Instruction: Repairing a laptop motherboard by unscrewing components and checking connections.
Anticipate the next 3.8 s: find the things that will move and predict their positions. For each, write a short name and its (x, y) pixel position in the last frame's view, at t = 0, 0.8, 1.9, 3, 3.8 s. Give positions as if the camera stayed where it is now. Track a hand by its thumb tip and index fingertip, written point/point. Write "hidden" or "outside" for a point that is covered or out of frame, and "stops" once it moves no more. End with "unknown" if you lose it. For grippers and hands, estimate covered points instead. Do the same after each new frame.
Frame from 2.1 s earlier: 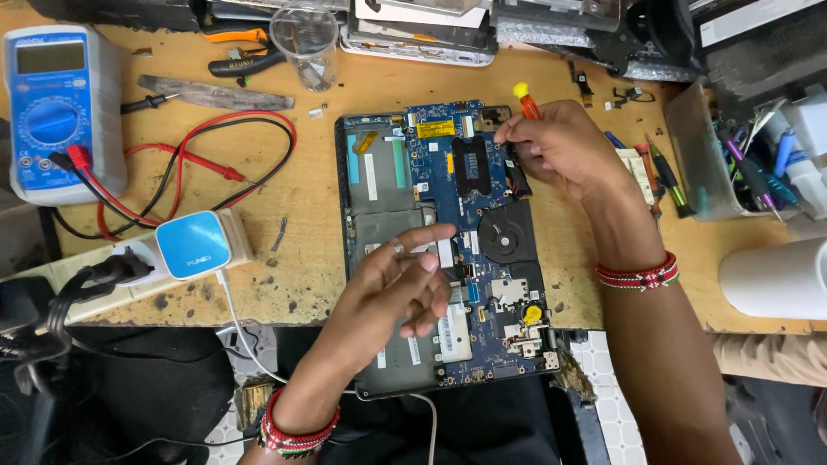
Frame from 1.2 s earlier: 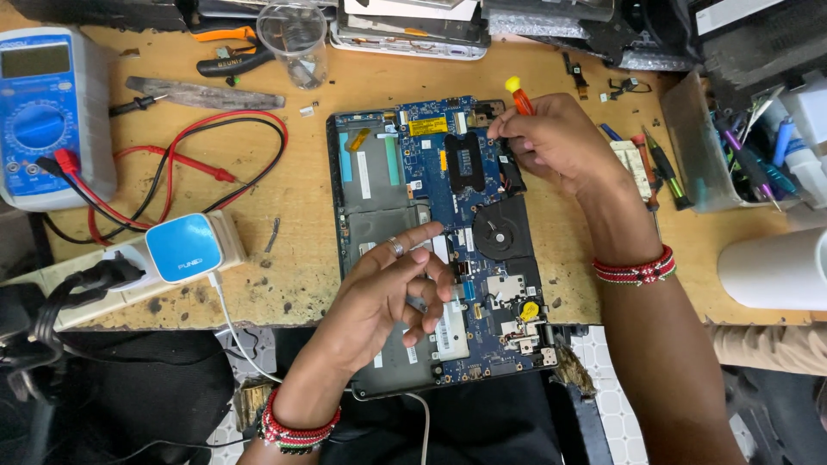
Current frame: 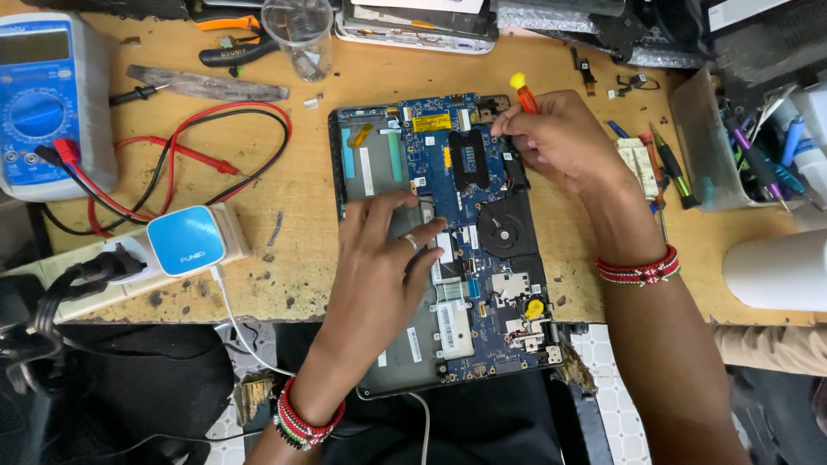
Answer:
red and yellow screwdriver: (527, 99) (525, 105) (534, 102) (589, 70) (584, 295)
left hand: (436, 257)/(439, 227) (423, 239)/(416, 230) (433, 233)/(419, 202) (443, 257)/(436, 204) (439, 251)/(432, 219)
right hand: (508, 128)/(497, 132) (505, 134)/(495, 137) (513, 125)/(504, 134) (576, 47)/(536, 89) (540, 266)/(551, 260)

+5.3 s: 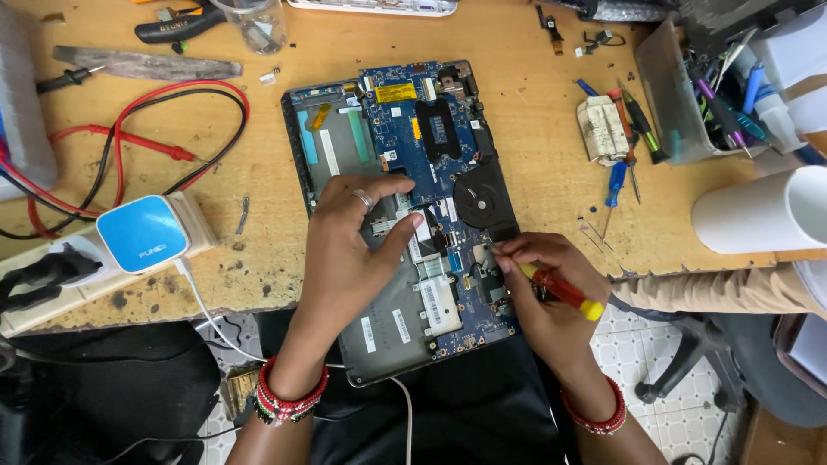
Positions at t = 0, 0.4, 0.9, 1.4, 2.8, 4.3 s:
red and yellow screwdriver: (553, 285) (548, 288) (546, 287) (537, 291) (536, 282) (544, 188)
left hand: (415, 220)/(408, 186) (416, 222)/(411, 191) (419, 227)/(413, 193) (417, 225)/(414, 191) (409, 222)/(376, 162) (407, 224)/(380, 149)
right hand: (503, 260)/(514, 255) (502, 262)/(513, 259) (500, 261)/(512, 259) (499, 258)/(510, 261) (497, 254)/(490, 244) (514, 164)/(502, 143)

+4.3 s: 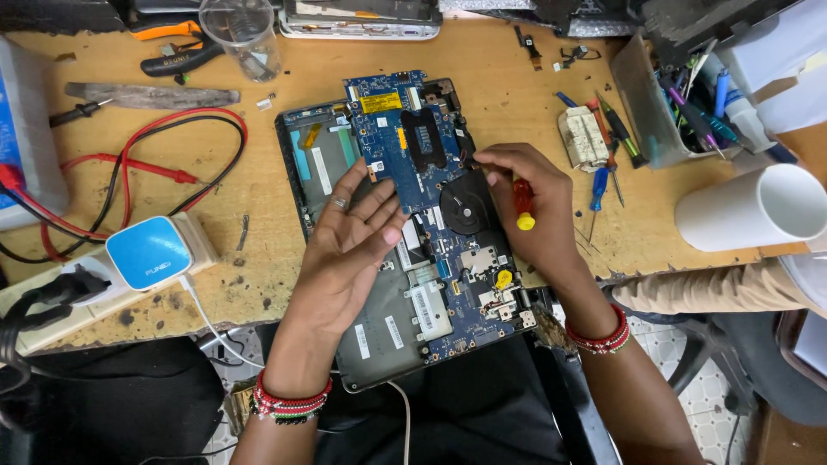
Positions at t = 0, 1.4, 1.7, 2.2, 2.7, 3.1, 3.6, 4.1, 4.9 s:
small black rectangular pad: (468, 147) (473, 144) (474, 142) (485, 134) stops
left hand: (392, 235)/(365, 165) (397, 240)/(384, 169) (393, 235)/(381, 167) (381, 226)/(377, 161) (391, 230)/(383, 185) (401, 229)/(399, 216) (407, 221)/(406, 212) (404, 214)/(403, 218) (407, 208)/(407, 209)
right hand: (493, 174)/(480, 155) (491, 178)/(488, 147) (488, 182)/(496, 140) (487, 186)/(494, 143) (487, 190)/(486, 156) (485, 188)/(485, 157) (482, 178)/(483, 153) stops

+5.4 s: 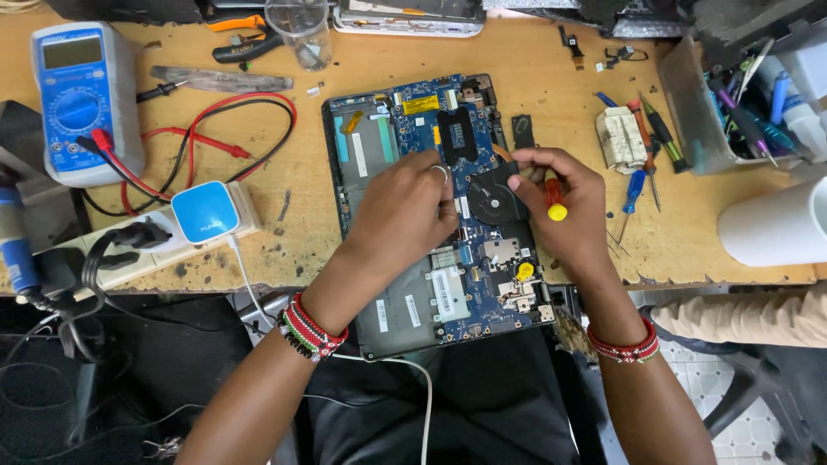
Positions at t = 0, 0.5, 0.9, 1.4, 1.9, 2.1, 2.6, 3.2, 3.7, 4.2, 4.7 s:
red and yellow screwdriver: (553, 192) (557, 192) (558, 201) (491, 260) (493, 268) (485, 271) (472, 265) (475, 266) (525, 251) (507, 250) (556, 200)
left hand: (441, 209)/(434, 210) (428, 207)/(427, 204) (413, 221)/(417, 209) (414, 230)/(422, 205) (414, 232)/(416, 213) (414, 234)/(423, 206) (419, 235)/(425, 204) (420, 233)/(433, 220) (443, 210)/(444, 212) (426, 231)/(441, 201) (442, 217)/(437, 184)
right hand: (510, 183)/(514, 157) (516, 175)/(518, 156) (529, 175)/(540, 162) (465, 250)/(463, 237) (471, 250)/(451, 240) (464, 255)/(447, 246) (472, 276)/(446, 263) (483, 276)/(442, 256) (518, 247)/(489, 216) (496, 253)/(468, 217) (533, 178)/(527, 155)

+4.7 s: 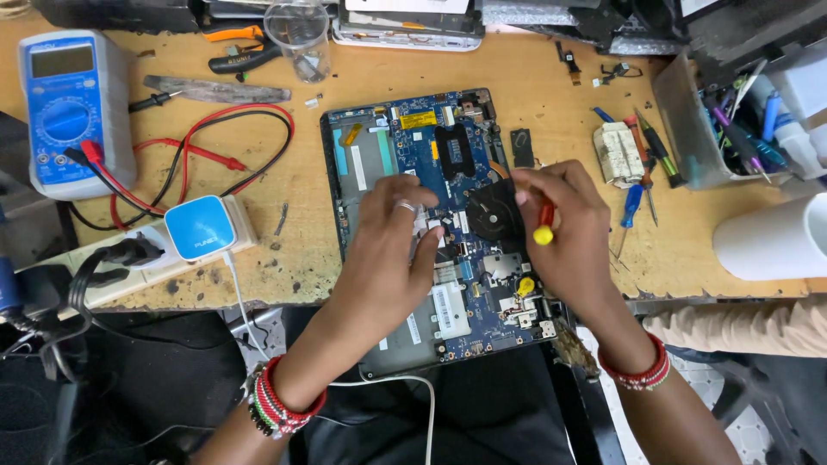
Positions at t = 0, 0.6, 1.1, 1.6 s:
red and yellow screwdriver: (545, 214) (541, 193) (552, 169) (555, 155)
blue laptop motherboard with fan: (469, 220) (473, 222) (477, 208) (478, 199)
left hand: (434, 231)/(430, 199) (421, 211)/(402, 165) (421, 188)/(404, 146) (421, 181)/(404, 138)
right hand: (523, 193)/(517, 171) (515, 184)/(507, 166) (514, 167)/(510, 152) (512, 152)/(508, 139)

